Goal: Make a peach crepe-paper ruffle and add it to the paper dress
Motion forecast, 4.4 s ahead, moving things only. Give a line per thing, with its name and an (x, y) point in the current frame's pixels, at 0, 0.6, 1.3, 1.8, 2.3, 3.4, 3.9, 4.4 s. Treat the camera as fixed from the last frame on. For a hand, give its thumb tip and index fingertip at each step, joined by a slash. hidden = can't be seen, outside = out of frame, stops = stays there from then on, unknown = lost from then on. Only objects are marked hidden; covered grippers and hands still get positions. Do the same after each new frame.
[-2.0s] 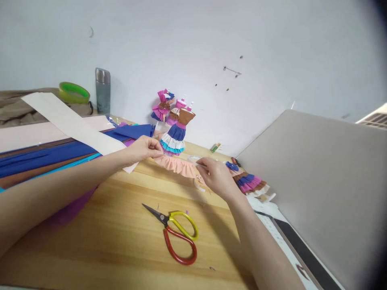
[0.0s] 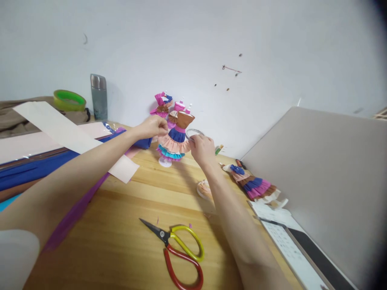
right hand: (191, 140)/(189, 140) (192, 140)/(189, 141) (191, 141)/(188, 141) (190, 139)/(187, 139) (189, 135)/(186, 135) (189, 139)/(185, 138) (187, 138)/(184, 138) (186, 139)/(182, 138)

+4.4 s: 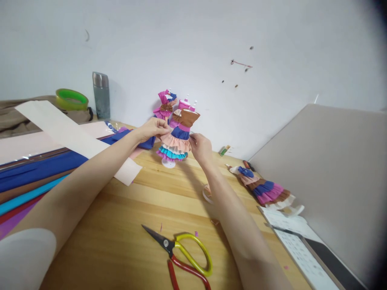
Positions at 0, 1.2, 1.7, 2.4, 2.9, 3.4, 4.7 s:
tiered paper dress with brown bodice on mini mannequin: (180, 133) (180, 133) (180, 133) (180, 133) (182, 132) (184, 130) (191, 125)
left hand: (172, 133)/(168, 133) (168, 131)/(171, 131) (170, 130)/(172, 130) (171, 126)/(173, 126) (175, 121)/(176, 123) (177, 122)/(177, 123) (185, 127)/(182, 120)

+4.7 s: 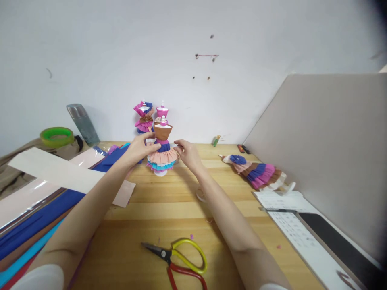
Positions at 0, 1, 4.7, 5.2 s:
right hand: (175, 148)/(171, 143) (171, 153)/(170, 151) (176, 153)/(175, 155) (176, 154)/(176, 155)

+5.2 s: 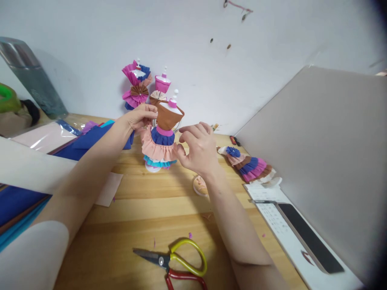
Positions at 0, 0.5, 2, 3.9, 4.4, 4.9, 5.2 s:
white tape roll: hidden (168, 121) hidden hidden hidden (168, 118) (165, 107)
red and yellow scissors: (172, 264) (172, 264) (214, 201) (191, 166) (189, 168) (190, 172) (197, 191)
right hand: (179, 144)/(179, 145) (175, 170)/(182, 176) (219, 215)/(200, 189) (181, 157)/(179, 163) (185, 160)/(177, 166) (185, 162)/(178, 166) (181, 189)/(183, 185)

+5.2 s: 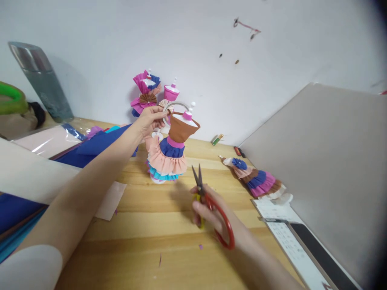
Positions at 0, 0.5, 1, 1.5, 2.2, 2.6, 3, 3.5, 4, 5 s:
white tape roll: (176, 115) (177, 140) (178, 185) (151, 219) (184, 209) (197, 159) (204, 166) stops
red and yellow scissors: (207, 206) (173, 260) (161, 288) outside stops
tiered paper dress with brown bodice on mini mannequin: (172, 148) (172, 148) (172, 148) (172, 148) (172, 148) (172, 148) (172, 148) (171, 148) (170, 156) (161, 158)
right hand: (190, 203)/(192, 199) (179, 281)/(164, 234) outside (222, 266)/(210, 271) (198, 207)/(200, 207) (205, 157)/(206, 155) (206, 127)/(201, 125) (179, 104)/(188, 111) (186, 104)/(187, 109) (176, 157)/(178, 156)

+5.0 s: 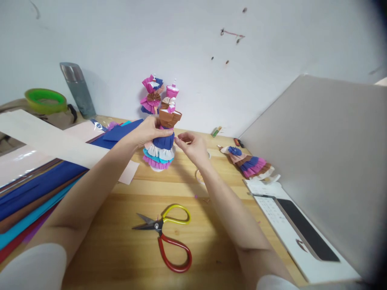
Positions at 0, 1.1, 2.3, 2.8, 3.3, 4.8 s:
peach crepe-paper ruffle: hidden hidden (174, 146) (147, 142) (147, 143) (147, 139)
left hand: (175, 134)/(175, 128) (178, 131)/(175, 127) (177, 131)/(175, 127) (167, 114)/(167, 114) (134, 151)/(139, 152) (143, 145)/(148, 140)
right hand: (175, 138)/(177, 139) (176, 145)/(173, 147) (182, 145)/(173, 145) (179, 146)/(173, 145) (183, 144)/(178, 138) (147, 153)/(147, 148)

